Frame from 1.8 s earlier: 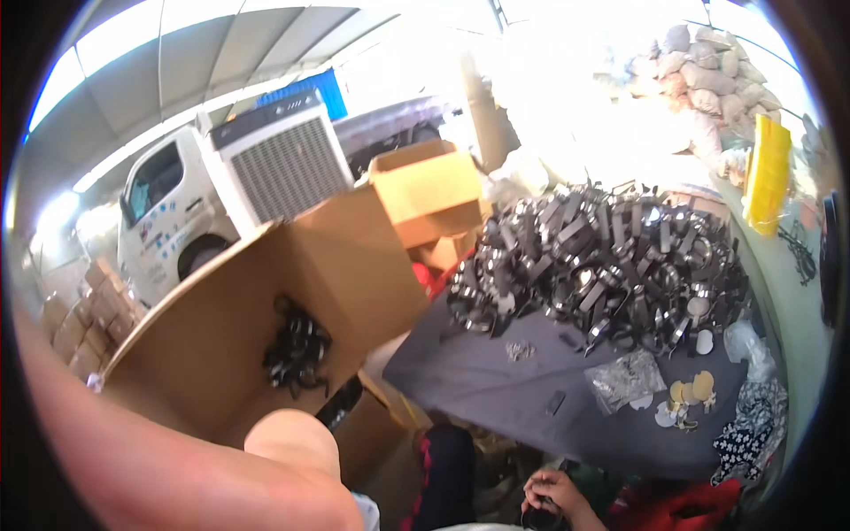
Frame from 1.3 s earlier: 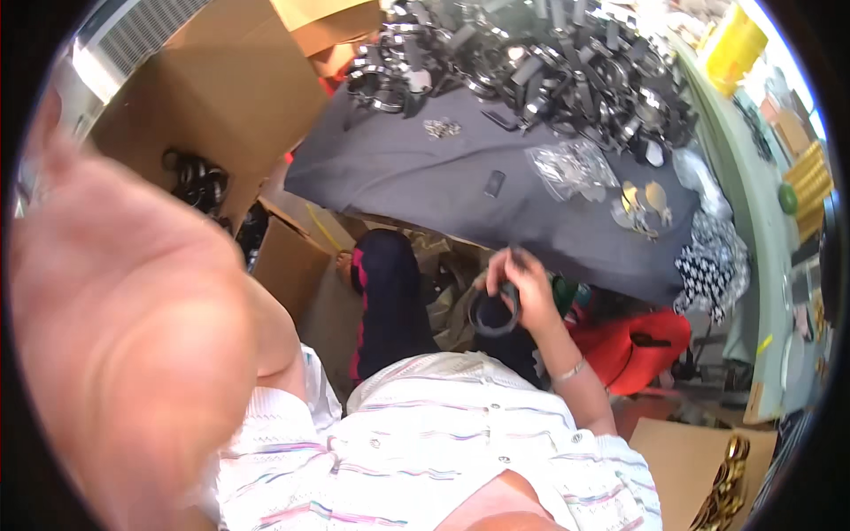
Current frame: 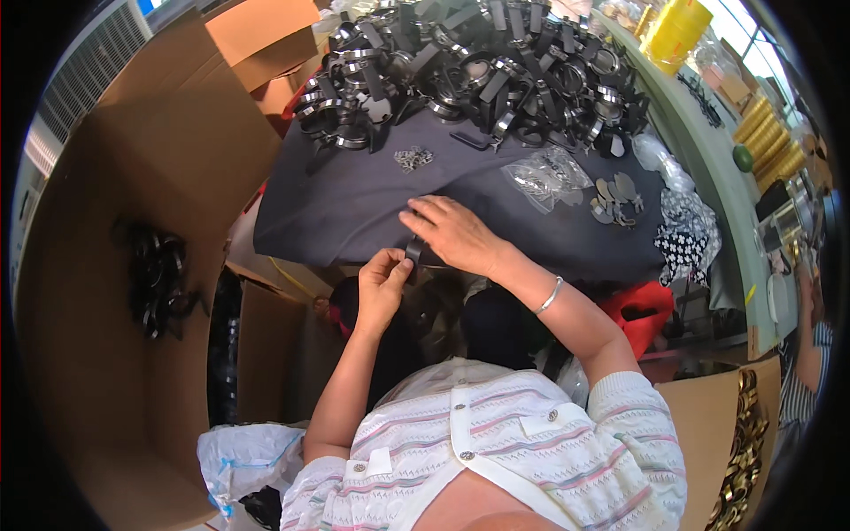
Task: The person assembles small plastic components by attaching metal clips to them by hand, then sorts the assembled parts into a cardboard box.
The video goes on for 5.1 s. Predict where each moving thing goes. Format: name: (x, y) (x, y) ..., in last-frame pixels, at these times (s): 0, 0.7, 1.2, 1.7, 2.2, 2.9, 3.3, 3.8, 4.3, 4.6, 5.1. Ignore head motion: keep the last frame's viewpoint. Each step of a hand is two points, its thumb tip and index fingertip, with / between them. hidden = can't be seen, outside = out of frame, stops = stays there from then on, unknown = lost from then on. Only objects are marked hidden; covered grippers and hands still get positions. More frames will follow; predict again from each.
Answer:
black and steel ring with handle: (414, 252) (425, 222) (421, 205) (421, 206) (412, 199) stops
flat oval metal flap: hidden hidden hidden hidden (630, 188) (637, 182) (427, 179) (408, 188) (408, 193) (407, 192) (414, 193)
left hand: (409, 258)/(410, 255) (426, 259)/(407, 222) (430, 232)/(414, 197) (425, 235)/(414, 200) (420, 225)/(407, 195) (422, 226)/(401, 192) (423, 226)/(391, 185) (425, 226)/(401, 189) (423, 227)/(410, 197) (412, 218)/(411, 203) (411, 214)/(411, 204)
right hand: (425, 242)/(409, 215) (482, 219)/(476, 196) (435, 154)/(430, 140) (451, 169)/(450, 161) (636, 190)/(635, 189) (637, 185)/(638, 182) (443, 187)/(437, 181) (422, 202)/(421, 196) (421, 211)/(422, 206) (422, 211)/(421, 207) (438, 163)/(439, 157)

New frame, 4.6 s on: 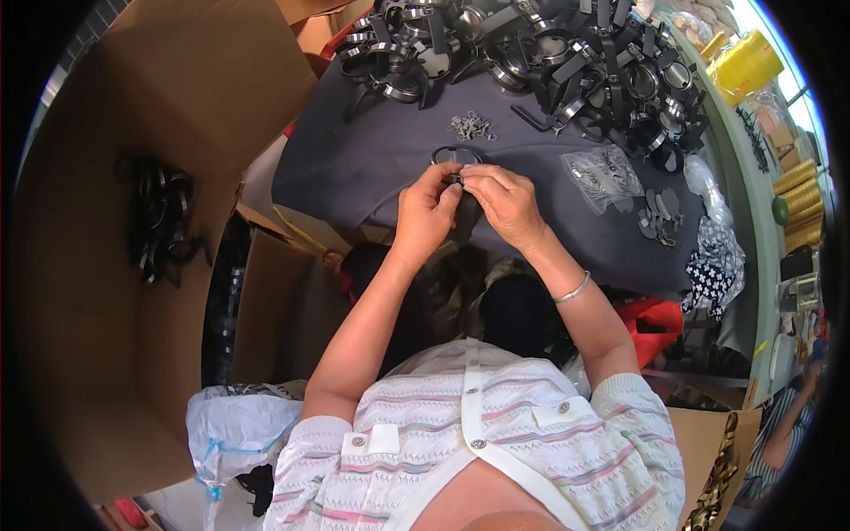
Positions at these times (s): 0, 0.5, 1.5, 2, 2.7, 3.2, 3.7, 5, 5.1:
small metal spring clip: hidden (484, 129) (506, 125) (499, 131) (462, 174) (450, 181) (451, 176) (447, 172) (445, 171)
left hand: (458, 188)/(460, 172) (458, 184)/(459, 173) (457, 181)/(461, 169) (456, 180)/(459, 168) (452, 178)/(455, 167) (449, 181)/(449, 169) (449, 181)/(449, 169) (440, 177)/(443, 167) (439, 179)/(441, 168)
right hand: (473, 183)/(473, 180) (490, 132)/(492, 126) (513, 119)/(508, 98) (503, 121)/(501, 123) (470, 181)/(475, 177) (464, 182)/(470, 180) (578, 168)/(575, 164) (468, 175)/(465, 173) (467, 173)/(463, 168)

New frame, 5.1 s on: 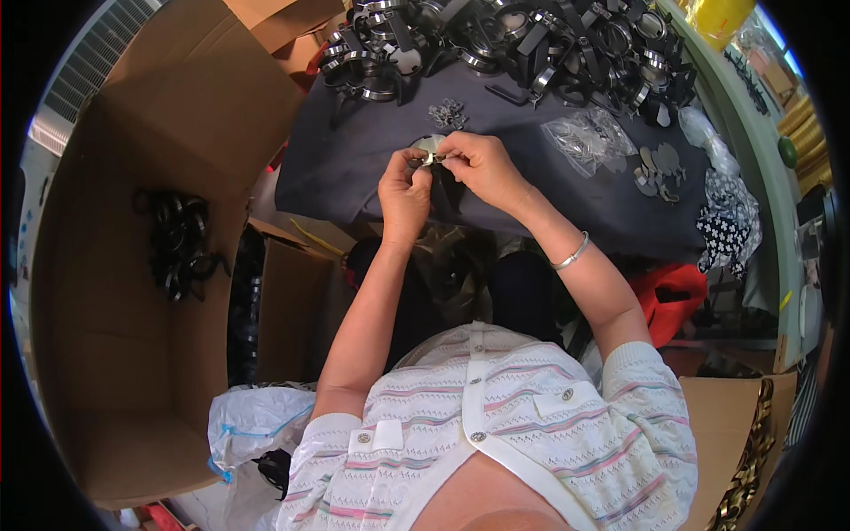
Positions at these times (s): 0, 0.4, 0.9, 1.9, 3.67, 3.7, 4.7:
black and steel ring with handle: (430, 155) (427, 156) (431, 158) (418, 164) outside outside hidden
small flat black rectangular piece: hidden hidden hidden hidden (554, 184) (552, 184) (576, 168)
flat oval metal flap: (432, 145) (431, 148) (436, 154) (415, 165) hidden hidden hidden
small metal spring clip: (429, 159) (426, 161) (424, 169) (409, 176) hidden hidden hidden
left hand: (425, 168)/(425, 157) (421, 168)/(422, 157) (417, 173)/(423, 160) (407, 179)/(406, 181) outside outside (209, 230)/(205, 227)
right hand: (448, 157)/(443, 153) (437, 160)/(435, 146) (440, 168)/(442, 144) (426, 183)/(424, 170) (537, 181)/(549, 181) (537, 179)/(548, 179) (565, 163)/(563, 159)

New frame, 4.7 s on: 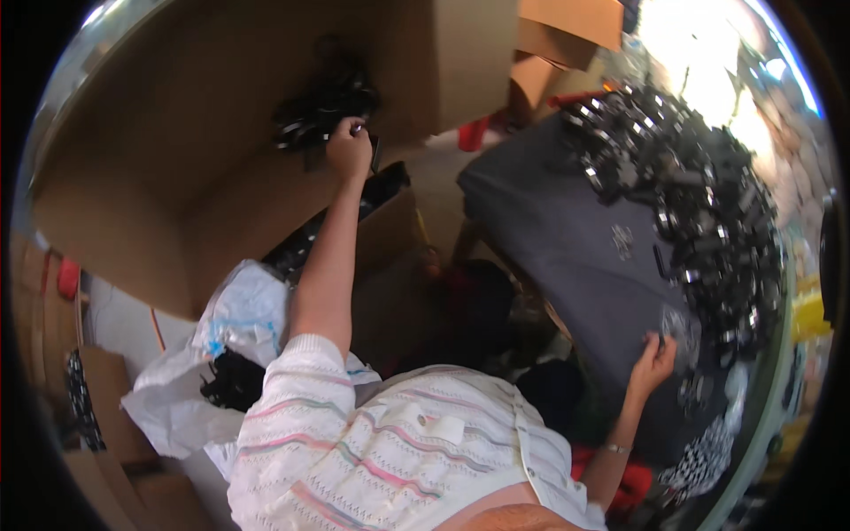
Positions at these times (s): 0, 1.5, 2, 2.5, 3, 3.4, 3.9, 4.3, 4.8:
black and steel ring with handle: (359, 131) (593, 252) (588, 251) (591, 253) (589, 255) (590, 257) (591, 258) (591, 255) (590, 250)
flat oval metal flap: hidden (697, 400) (713, 395) (619, 256) (603, 251) stops
left hand: (369, 128)/(368, 123) (581, 279)/(591, 250) (577, 277)/(588, 244) (583, 281)/(586, 222) (586, 285)/(595, 249) (585, 286)/(592, 245) (585, 286)/(593, 238) (586, 286)/(596, 249) (583, 267)/(589, 257)
right hand: (653, 333)/(654, 330) (705, 401)/(707, 400) (715, 393)/(715, 392) (623, 269)/(624, 264) (603, 273)/(605, 267) (603, 276)/(606, 274) (603, 272)/(608, 269) (601, 273)/(605, 269) (598, 272)/(603, 265)

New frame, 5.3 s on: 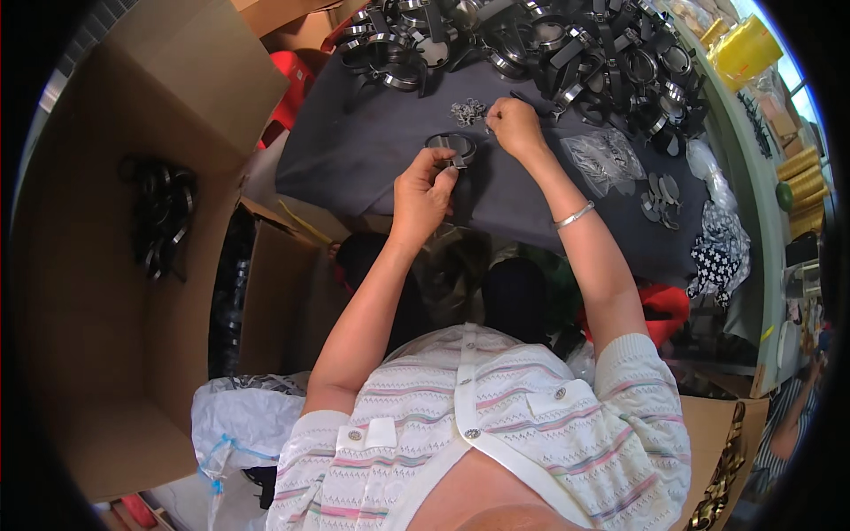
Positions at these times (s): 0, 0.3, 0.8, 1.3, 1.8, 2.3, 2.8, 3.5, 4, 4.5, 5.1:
small metal spring clip: (486, 123) (500, 131) (510, 154) (505, 141) (469, 167) (459, 162) (448, 160) (449, 162) (443, 160) (447, 159) (450, 161)
right hand: (487, 115)/(491, 115) (503, 125)/(504, 122) (525, 152)/(524, 147) (510, 137)/(510, 138) (478, 164)/(480, 161) (468, 165)/(471, 161) (522, 156)/(523, 154) (475, 181)/(464, 168) (469, 177)/(461, 164) (575, 153)/(575, 152) (573, 150)/(573, 147)

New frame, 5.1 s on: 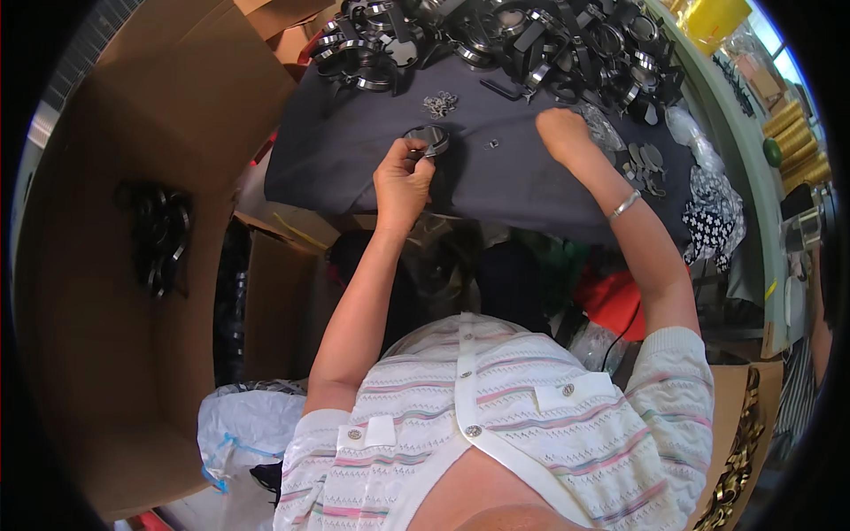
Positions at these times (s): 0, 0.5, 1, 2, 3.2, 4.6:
black and steel ring with handle: (426, 142) (424, 143) (423, 143) (423, 153) (412, 146) (482, 122)
flat oval metal flap: (433, 137) (428, 135) (427, 135) (427, 150) (407, 144) (484, 115)
small metal spring clip: (428, 153) (421, 151) (420, 152) (418, 161) (401, 148) hidden
left hand: (428, 158)/(427, 148) (422, 156)/(422, 147) (419, 155)/(418, 146) (416, 165)/(425, 155) (398, 156)/(397, 158) (456, 116)/(447, 125)
right hand: (551, 130)/(550, 127) (455, 146)/(455, 142) (437, 154)/(437, 154) (430, 168)/(439, 146) (421, 152)/(416, 139) (516, 167)/(525, 165)

